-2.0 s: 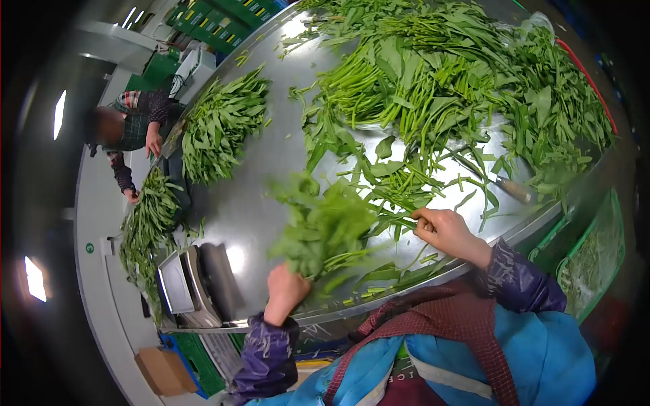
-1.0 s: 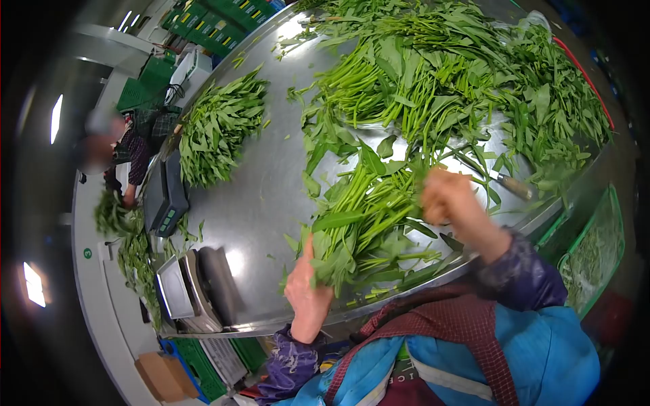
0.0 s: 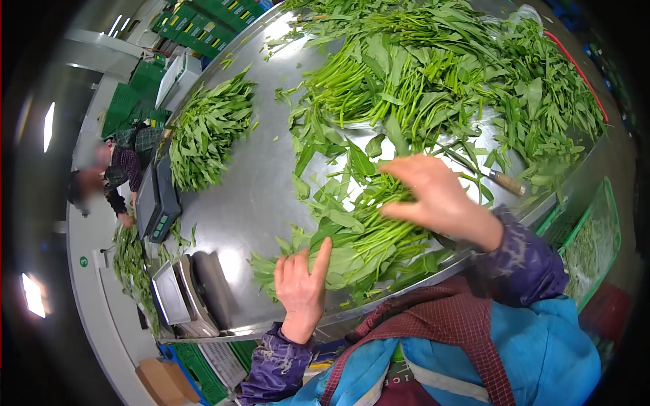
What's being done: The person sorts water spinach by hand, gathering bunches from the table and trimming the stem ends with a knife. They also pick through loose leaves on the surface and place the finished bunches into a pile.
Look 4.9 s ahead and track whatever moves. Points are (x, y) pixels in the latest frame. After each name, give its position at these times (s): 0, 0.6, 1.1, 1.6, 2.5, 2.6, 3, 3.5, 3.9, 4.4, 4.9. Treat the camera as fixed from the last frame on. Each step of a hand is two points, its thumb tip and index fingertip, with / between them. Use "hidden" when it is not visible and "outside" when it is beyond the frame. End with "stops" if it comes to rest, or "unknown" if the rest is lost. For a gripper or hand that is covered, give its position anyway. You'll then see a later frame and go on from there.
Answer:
bunch of water spinach: (353, 244) (363, 254) (361, 262) (361, 258) (340, 240) (341, 240) (342, 242) (338, 235) (326, 234) (315, 231) (298, 241)
left hand: (310, 269)/(323, 239) (325, 276)/(340, 250) (319, 279)/(331, 257) (315, 276)/(318, 252) (318, 271)/(297, 241) (318, 270)/(293, 241) (316, 274)/(295, 244) (318, 270)/(292, 243) (318, 274)/(287, 245) (306, 265)/(278, 241) (306, 283)/(293, 263)
right hand: (390, 207)/(387, 167) (459, 164)/(464, 162) (422, 202)/(413, 194) (407, 206)/(405, 198) (486, 148)/(474, 151) (447, 187)/(440, 183) (455, 153)/(448, 164) (406, 234)/(397, 196) (406, 219)/(406, 213) (416, 222)/(407, 222) (497, 188)/(491, 163)

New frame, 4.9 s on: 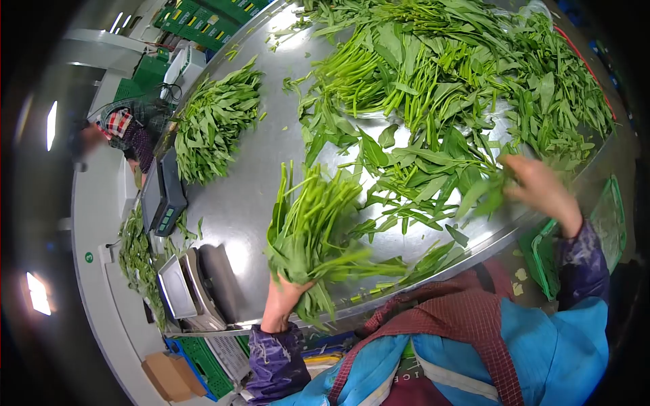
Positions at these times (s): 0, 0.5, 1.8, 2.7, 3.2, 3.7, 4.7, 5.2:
bunch of water spinach: (310, 233) (331, 235) (350, 246) (377, 253) (363, 256) (341, 254) (397, 254) (325, 210)
left hand: (317, 278)/(304, 256) (343, 290)/(332, 258) (360, 302)/(353, 269) (349, 286)/(337, 256) (346, 295)/(340, 265) (347, 306)/(343, 279) (381, 314)/(377, 272) (303, 290)/(344, 270)
right hand: (513, 181)/(507, 156) (376, 261)/(380, 240) (394, 256)/(389, 247) (401, 220)/(400, 196) (429, 208)/(414, 179) (432, 180)/(422, 166) (399, 213)/(388, 164) (342, 321)/(333, 320)

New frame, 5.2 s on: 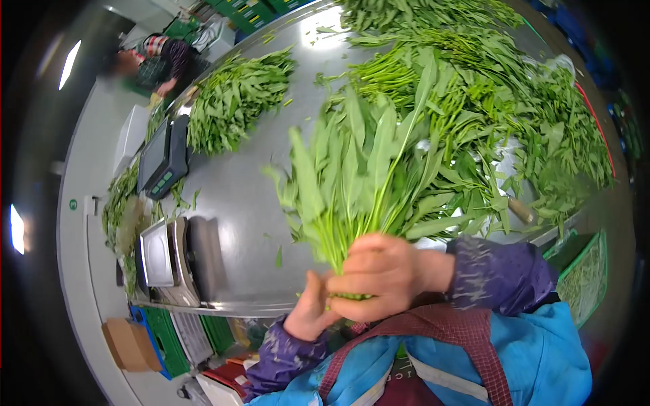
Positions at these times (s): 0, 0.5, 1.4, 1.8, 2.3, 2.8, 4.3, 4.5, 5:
bunch of water spinach: (361, 188) (367, 222) (353, 224) (341, 212) (317, 216) (327, 228) (210, 188) (215, 186) (216, 193)
left hand: (313, 268)/(354, 257) (368, 267)/(387, 261) (383, 261)/(397, 255) (385, 269)/(391, 264) (352, 254)/(358, 250) (306, 235)/(305, 232) (217, 177)/(222, 171) (216, 183)/(226, 181) (261, 218)/(263, 211)
right hand: (355, 301)/(348, 297) (401, 271)/(405, 265) (392, 256)/(388, 269) (386, 257)/(384, 274) (392, 252)/(385, 256) (395, 249)/(388, 251) (413, 213)/(409, 210) (467, 153)/(466, 147) (482, 72)/(478, 42)

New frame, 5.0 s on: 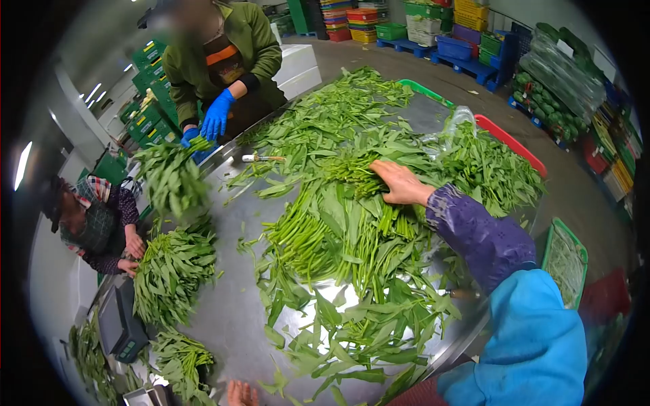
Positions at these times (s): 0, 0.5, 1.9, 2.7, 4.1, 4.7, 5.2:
bunch of water spinach: (371, 171) (367, 164) (449, 187) (336, 381) (319, 403) (331, 392) (323, 397)
wooden-handled knife: (454, 293) (454, 293) (454, 293) (454, 293) (454, 293) (441, 292) (433, 312)
left hand: (236, 390)/(235, 382) (257, 398)/(255, 393) (279, 402)/(276, 393) outside/(264, 401) (302, 398)/(298, 380) (282, 389)/(289, 372) (285, 385)/(294, 371)
right hand: (386, 193)/(375, 163) (388, 177)/(376, 153) (455, 149)/(441, 128) (387, 365)/(373, 345) (272, 368)/(271, 356) (438, 303)/(432, 291) (448, 331)/(444, 318)

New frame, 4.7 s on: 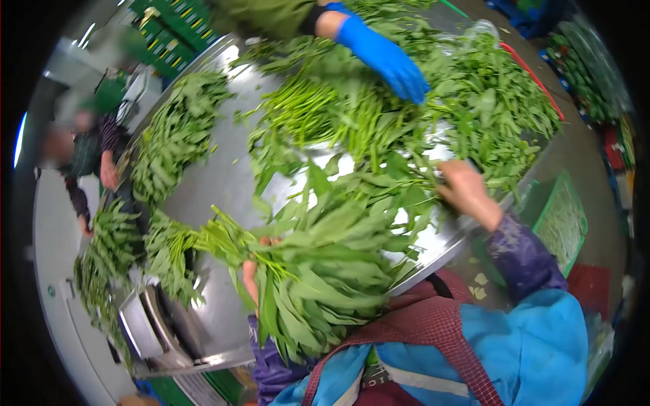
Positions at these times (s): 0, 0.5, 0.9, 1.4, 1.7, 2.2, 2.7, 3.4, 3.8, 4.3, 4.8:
bunch of water spinach: (310, 269) (301, 276) (332, 279) (334, 290) (314, 294) (333, 272) (339, 243) (314, 237) (337, 286) (311, 258) (306, 246)
wooden-handled knife: (443, 179) (432, 194) (323, 233) (354, 217) (374, 221) (468, 181) (478, 171) (494, 153) stops
loose leaves and stem trimmings: (391, 193) (391, 193) (391, 193) (391, 193) (369, 195) (457, 144) (510, 59) hidden hidden hidden hidden
heap of discarded spinach leaves: (498, 107) (498, 107) (498, 107) (498, 107) (498, 107) (514, 94) (484, 67) stops
left hand: (256, 258)/(266, 237) (261, 255)/(273, 239) (319, 263)/(333, 250) (326, 272)/(329, 250) (280, 290)/(289, 265) (258, 256)/(261, 240) (276, 244)/(276, 239) (296, 233)/(296, 214) (307, 272)/(317, 259) (338, 291)/(347, 278) (347, 280)/(344, 263)
right hand: (438, 187)/(434, 171) (447, 216)/(444, 201) (348, 219)/(344, 214) (361, 210)/(353, 204) (388, 238)/(381, 222) (473, 188)/(468, 179) (524, 69)/(529, 67) (417, 183)/(388, 136) (383, 306)/(347, 270) (334, 277)/(339, 245) (332, 265)/(338, 240)

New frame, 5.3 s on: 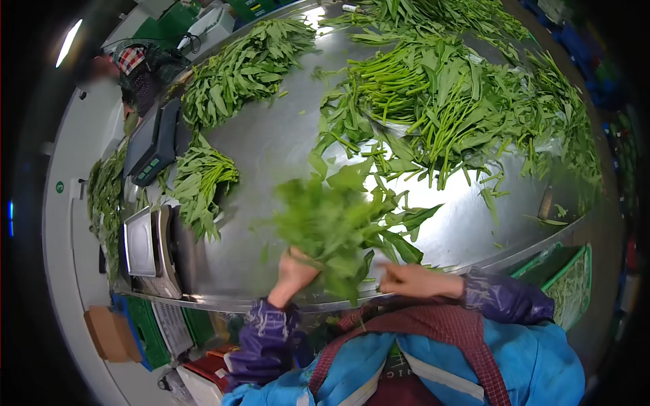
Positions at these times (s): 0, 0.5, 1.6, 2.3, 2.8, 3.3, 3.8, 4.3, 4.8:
bunch of water spinach: (330, 223) (330, 239) (317, 249) (344, 251) (349, 251) (359, 266) (322, 256) (342, 257) (347, 263)
left hand: (321, 260)/(312, 239) (293, 268)/(287, 236) (318, 285)/(316, 264) (315, 295)/(314, 280) (306, 275)/(316, 244) (313, 283)/(323, 250) (313, 303)/(313, 274) (328, 304)/(331, 273) (327, 308)/(331, 278)
right hand: (384, 294)/(377, 267) (407, 247)/(406, 234) (351, 233)/(349, 205) (385, 203)/(385, 195) (393, 161)/(393, 156) (403, 172)/(399, 159) (375, 216)/(369, 240) (405, 214)/(398, 192) (429, 151)/(422, 148)

